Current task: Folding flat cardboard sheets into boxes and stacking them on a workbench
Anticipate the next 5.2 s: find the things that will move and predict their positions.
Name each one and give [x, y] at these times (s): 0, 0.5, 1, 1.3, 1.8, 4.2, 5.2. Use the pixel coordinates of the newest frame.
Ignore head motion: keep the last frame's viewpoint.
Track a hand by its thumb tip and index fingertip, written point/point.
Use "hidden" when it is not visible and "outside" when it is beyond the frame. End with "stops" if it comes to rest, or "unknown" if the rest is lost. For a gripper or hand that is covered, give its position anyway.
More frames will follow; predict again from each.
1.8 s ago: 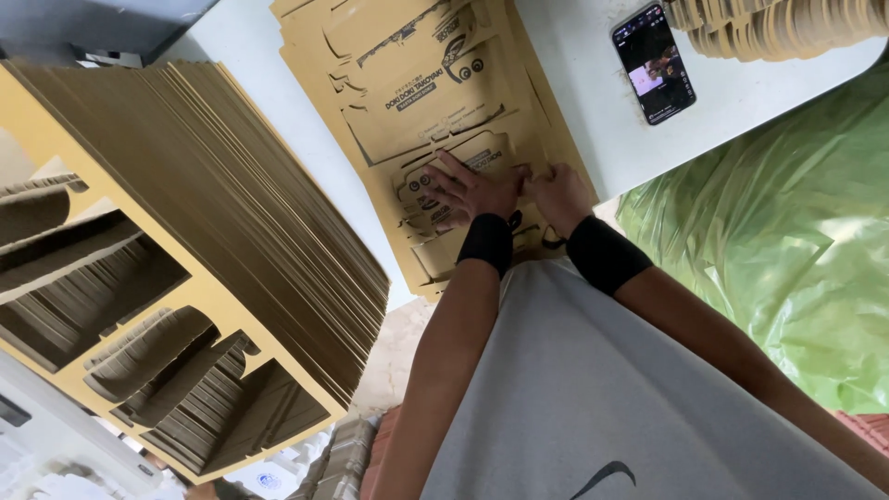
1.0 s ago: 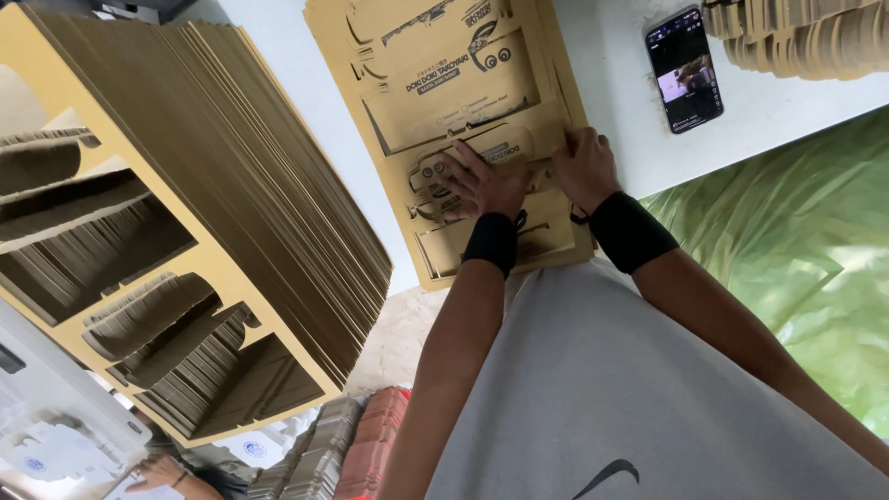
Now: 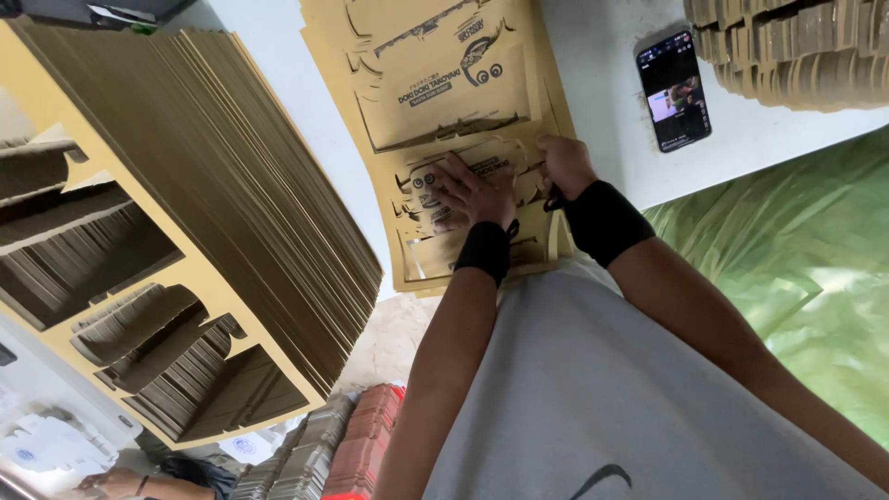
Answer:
die-cut cardboard offcut frames: [451, 136] [443, 136] [437, 134] [433, 133] [439, 117] outside [132, 288]
left hand: [509, 162]/[444, 154] [487, 182]/[434, 162] [405, 165]/[387, 151] [385, 179]/[367, 158] [354, 175]/[337, 147] outside [100, 329]/[83, 302]
right hand: [538, 139]/[534, 152] [533, 130]/[529, 156] [510, 136]/[515, 168] [522, 122]/[528, 154] [594, 100]/[588, 121] [77, 342]/[47, 322] [187, 281]/[222, 281]

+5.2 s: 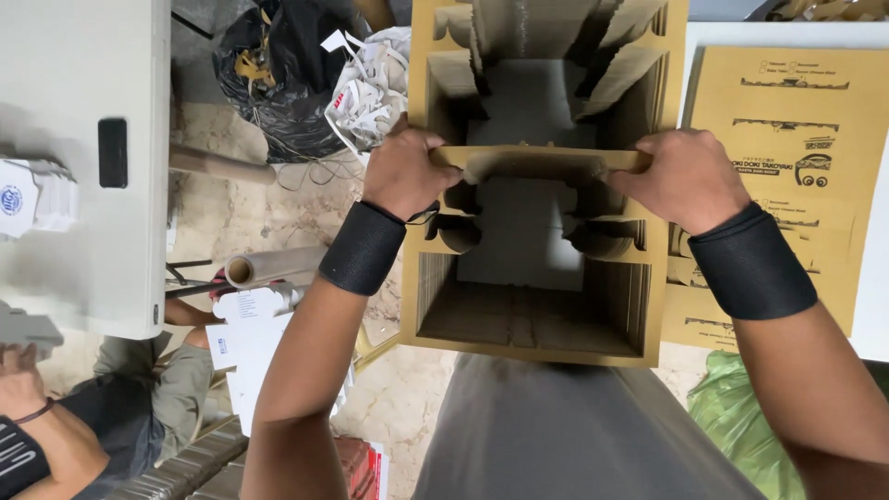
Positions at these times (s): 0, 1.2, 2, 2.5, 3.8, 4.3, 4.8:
bunch of printed cardboard box blanks: [736, 294] [736, 294] [739, 289] [791, 293] outside outside outside
right hand: [610, 174]/[645, 191] [855, 359]/[844, 356] [817, 342]/[821, 334] [856, 352]/[847, 334] outside outside unknown

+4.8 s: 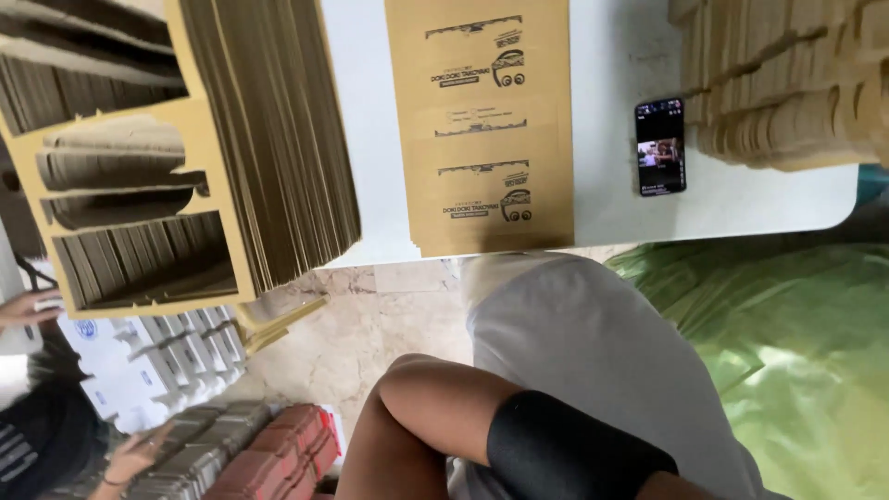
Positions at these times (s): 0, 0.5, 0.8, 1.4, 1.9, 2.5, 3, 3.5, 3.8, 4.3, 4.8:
left hand: [722, 392]/[682, 388] [560, 474]/[628, 447] [406, 237]/[400, 230] [417, 248]/[419, 229] [412, 238]/[417, 226] [407, 229]/[404, 230] [404, 230]/[400, 234] [407, 226]/[401, 217] [422, 250]/[408, 217] [418, 241]/[405, 222] [419, 239]/[404, 220]

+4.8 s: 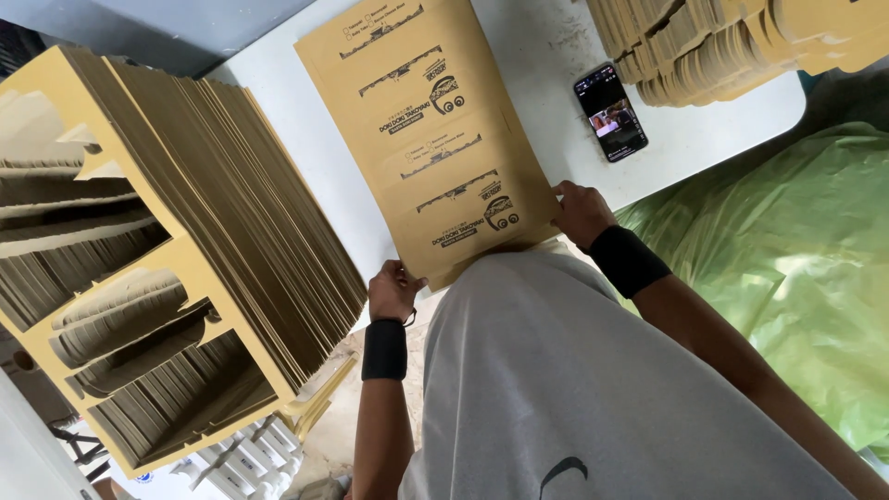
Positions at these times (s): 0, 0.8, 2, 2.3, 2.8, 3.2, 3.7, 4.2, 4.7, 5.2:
batch of printed cardboard sheets: [431, 139] [421, 125] [391, 55] [382, 58] [390, 63] [390, 57] [409, 84] [432, 139] [430, 142] [438, 139]
left hand: [426, 281]/[406, 268] [379, 234]/[346, 217] [352, 78]/[329, 102] [352, 77]/[333, 103] [363, 96]/[339, 110] [361, 96]/[333, 110] [319, 134]/[316, 132] [414, 259]/[397, 244] [444, 286]/[409, 255] [427, 253]/[420, 251]
right hand: [554, 216]/[557, 196] [524, 130]/[525, 127] outside [384, 54]/[386, 41] [399, 73]/[393, 61] [413, 86]/[394, 61] [477, 93]/[477, 100] [537, 219]/[547, 182] [540, 236]/[543, 160] [550, 196]/[557, 179]

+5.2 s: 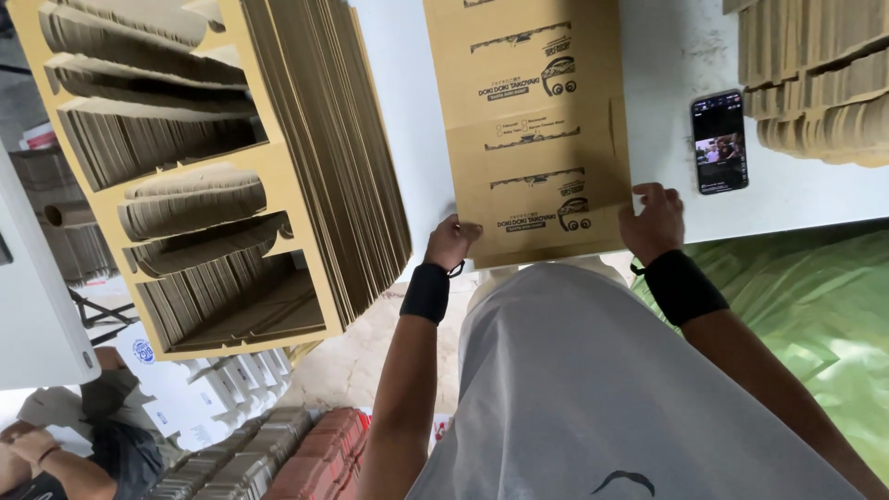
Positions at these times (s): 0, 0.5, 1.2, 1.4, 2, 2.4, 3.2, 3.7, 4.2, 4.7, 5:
batch of printed cardboard sheets: [531, 118] [530, 119] [530, 125] [528, 120] [527, 123] [529, 121] [530, 127] [536, 154] [534, 156] [532, 147] [531, 147]
left hand: [481, 228]/[472, 224] [475, 230]/[466, 234] [476, 237]/[466, 229] [475, 234]/[464, 226] [486, 216]/[465, 224] [488, 198]/[470, 211] [504, 237]/[481, 230] [478, 205]/[464, 210] [478, 206]/[456, 206] [474, 200]/[463, 197] [471, 198]/[461, 197]
right hand: [624, 208]/[636, 194] [484, 222]/[500, 241] [492, 232]/[504, 237] [487, 229]/[500, 233] [495, 237]/[505, 248] [501, 241]/[514, 246] [504, 250]/[548, 253] [531, 282]/[550, 282] [517, 225]/[526, 243] [487, 201]/[498, 212] [478, 201]/[494, 204]

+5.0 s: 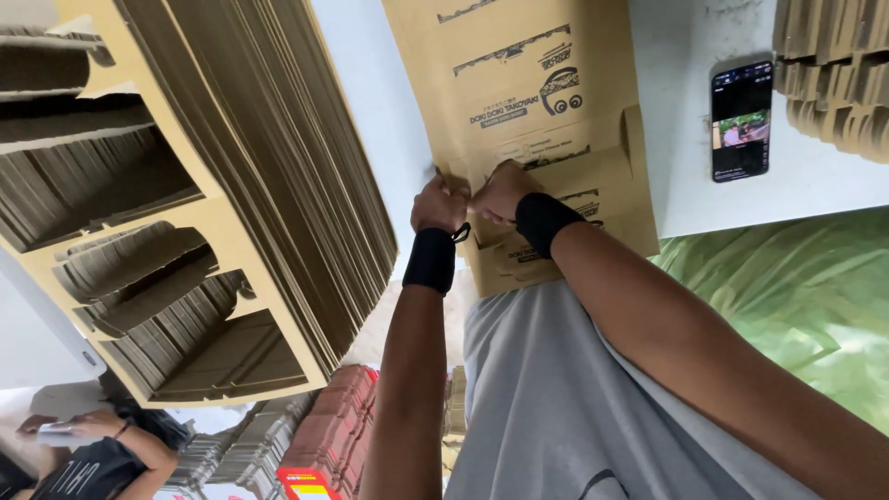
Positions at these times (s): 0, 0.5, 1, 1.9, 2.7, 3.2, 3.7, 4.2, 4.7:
left hand: [463, 192]/[452, 188] [464, 177]/[449, 177] [459, 178]/[447, 184] [460, 180]/[447, 185] [465, 201]/[449, 201] [475, 220]/[464, 218] [477, 218]/[463, 219] [475, 227]/[456, 226] [497, 201]/[477, 204]
right hand: [471, 211]/[489, 215] [461, 191]/[483, 210] [471, 197]/[487, 205] [481, 201]/[490, 211] [470, 185]/[482, 208] [481, 240]/[508, 255] [472, 223]/[502, 243] [478, 230]/[502, 245] [503, 246]/[514, 234]

